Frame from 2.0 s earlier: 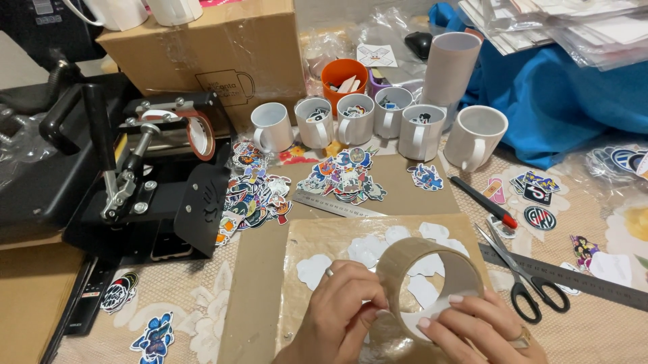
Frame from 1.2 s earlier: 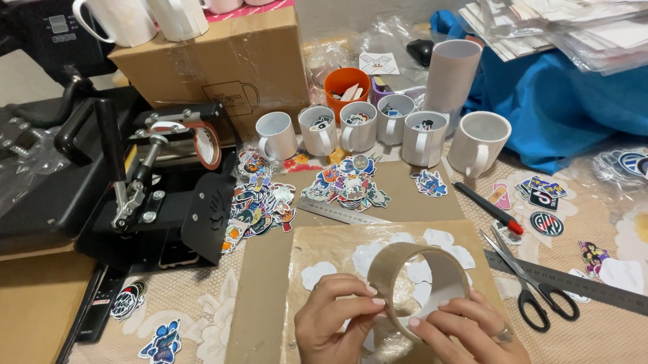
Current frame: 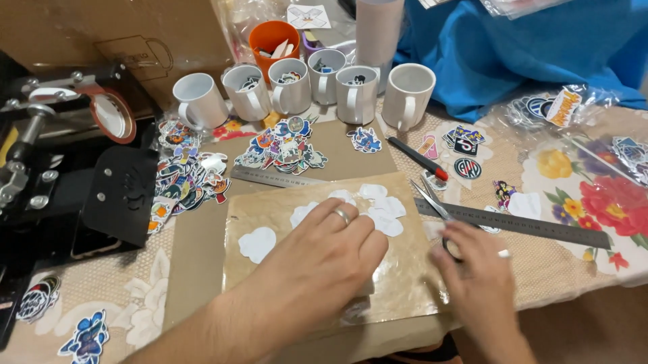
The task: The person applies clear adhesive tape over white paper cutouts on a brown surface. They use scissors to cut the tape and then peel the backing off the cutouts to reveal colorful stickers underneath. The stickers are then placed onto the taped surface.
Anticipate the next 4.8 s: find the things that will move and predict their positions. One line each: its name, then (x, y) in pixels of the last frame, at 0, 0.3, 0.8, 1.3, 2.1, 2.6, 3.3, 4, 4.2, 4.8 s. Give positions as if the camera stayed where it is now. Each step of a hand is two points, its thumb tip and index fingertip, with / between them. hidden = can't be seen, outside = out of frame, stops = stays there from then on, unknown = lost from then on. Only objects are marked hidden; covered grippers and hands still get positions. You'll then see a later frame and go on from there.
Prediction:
roll of clear tape: (358, 287) (352, 286) (345, 279) (345, 279) (340, 275) (340, 274) (344, 270) (341, 263) stops
black-handled scissors: (449, 219) (447, 221) (458, 242) (423, 241) (415, 233) (415, 229) (405, 220) (428, 236) (409, 238) (401, 232)
left hand: (347, 264)/(359, 260) (343, 239)/(358, 253) (321, 225)/(335, 239) (326, 215)/(339, 229) (327, 209)/(335, 222) (328, 208)/(345, 215) (345, 236)/(341, 233) (352, 223)/(347, 226) (347, 220)/(346, 226) (349, 218)/(345, 221)
right hand: (430, 255)/(434, 237) (463, 248)/(460, 214) (472, 289)/(450, 245) (435, 286)/(425, 245) (427, 272)/(410, 237) (432, 264)/(411, 234) (427, 229)/(412, 213) (439, 279)/(444, 240) (419, 276)/(426, 241) (414, 271)/(414, 239)

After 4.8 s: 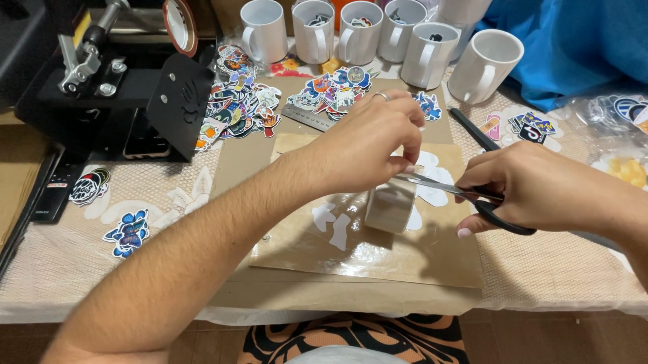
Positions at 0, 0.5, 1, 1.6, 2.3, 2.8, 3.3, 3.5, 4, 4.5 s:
roll of clear tape: (390, 206) (388, 206) (388, 207) (389, 208) (392, 197) (380, 204) (381, 201) (381, 200) (387, 196) (390, 186)
black-handled scissors: (463, 192) (464, 193) (463, 189) (488, 190) (462, 181) (452, 186) (453, 187) (454, 186) (456, 185) (540, 184)
left hand: (411, 168)/(406, 169) (415, 163)/(418, 155) (388, 175)/(470, 98) (400, 171)/(456, 87) (391, 158)/(443, 79) (389, 158)/(442, 80) (390, 158)/(443, 78) (390, 159)/(441, 79) (382, 172)/(399, 82) (381, 165)/(391, 80)
right hand: (461, 237)/(467, 207) (465, 237)/(465, 204) (465, 222)/(482, 202) (484, 225)/(498, 195) (463, 221)/(472, 194) (449, 226)/(456, 199) (452, 226)/(462, 201) (455, 225)/(465, 200) (456, 216)/(459, 193) (526, 212)/(546, 173)

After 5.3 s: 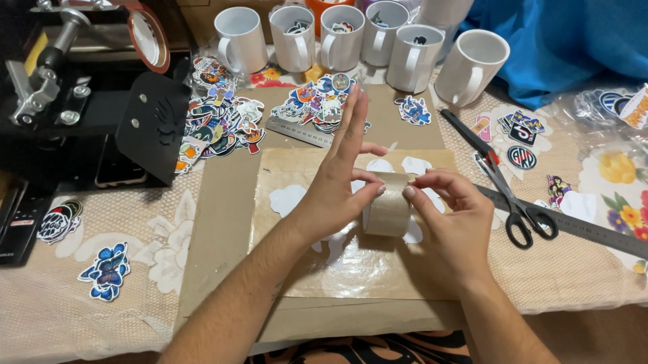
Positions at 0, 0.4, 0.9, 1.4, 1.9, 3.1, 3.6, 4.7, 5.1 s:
roll of clear tape: (388, 205) (384, 206) (391, 206) (588, 186) (589, 181) hidden hidden hidden hidden
strip of clear tape: hidden hidden hidden hidden hidden (157, 227) (208, 197) (144, 130) (129, 111)
left hand: (379, 183)/(366, 99) (378, 184)/(364, 101) (381, 186)/(364, 103) (349, 244)/(286, 111) (272, 360)/(245, 199) (125, 240)/(110, 239) outside outside (13, 306)/(8, 260)
right hand: (407, 191)/(415, 182) (406, 191)/(408, 181) (398, 216)/(416, 172) (556, 198)/(580, 150) (393, 228)/(378, 196) (196, 222)/(198, 223) (206, 201)/(210, 203) (130, 123)/(156, 134) (127, 110)/(140, 116)

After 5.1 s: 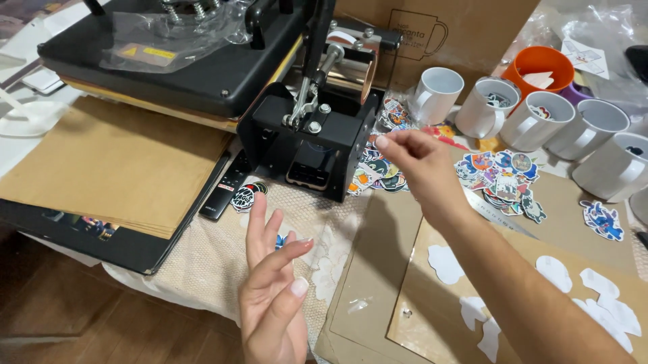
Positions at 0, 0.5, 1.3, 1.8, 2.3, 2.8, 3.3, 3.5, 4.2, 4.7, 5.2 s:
strip of clear tape: (373, 143) (375, 191) (354, 147) (360, 134) (370, 126) (363, 131) (361, 138) (363, 133) (361, 143) (361, 142) (356, 145)
left hand: (302, 288)/(308, 248) (313, 281)/(316, 239) (284, 283)/(286, 243) (286, 289)/(291, 249) (286, 287)/(292, 248) (283, 288)/(288, 248) (277, 290)/(281, 251) (276, 290)/(282, 250) (273, 292)/(276, 252) stops
right hand: (377, 143)/(374, 148) (386, 193)/(387, 194) (350, 147)/(365, 137) (357, 130)/(376, 138) (375, 120)/(382, 117) (364, 129)/(374, 130) (363, 135)/(380, 135) (366, 129)/(379, 123) (360, 144)/(376, 146) (367, 148)/(381, 137) (351, 147)/(376, 142)

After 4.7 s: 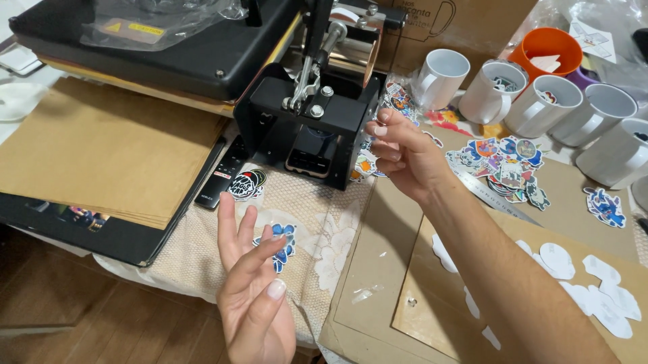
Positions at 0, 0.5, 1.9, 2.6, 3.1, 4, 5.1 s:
strip of clear tape: hidden hidden (418, 244) (370, 139) (372, 145) (379, 143) (379, 143)
strip of clear tape: (269, 217) (267, 219) (310, 156) (333, 71) (330, 73) hidden hidden
left hand: (282, 288)/(284, 246) (278, 288)/(281, 248) (403, 240)/(309, 173) (354, 125)/(367, 54) (344, 122)/(349, 59) (380, 103)/outside (362, 107)/(427, 43)
right hand: (373, 133)/(387, 122) (355, 133)/(381, 127) (427, 250)/(446, 235) (364, 136)/(386, 136) (374, 134)/(391, 136) (392, 98)/(393, 97) (380, 121)/(379, 121)

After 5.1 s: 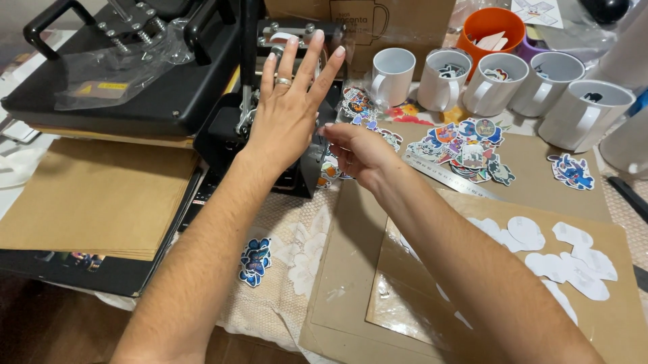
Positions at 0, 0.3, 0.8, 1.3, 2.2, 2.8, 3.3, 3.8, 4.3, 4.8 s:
strip of clear tape: hidden hidden hidden (581, 282) (612, 334) hidden hidden hidden (642, 356) (628, 340)
left hand: (305, 120)/(338, 55) (296, 112)/(337, 53) (357, 150)/(357, 112) (551, 333)/(560, 326) outside/(587, 348) (550, 326)/(546, 325) (505, 324)/(511, 319) (607, 358)/(618, 355) (619, 361)/(621, 358) (598, 345)/(609, 335)
right hand: (326, 129)/(325, 129) (330, 133)/(329, 135) (455, 154)/(446, 139) (592, 334)/(583, 291) outside/(640, 356) outside outside outside outside outside

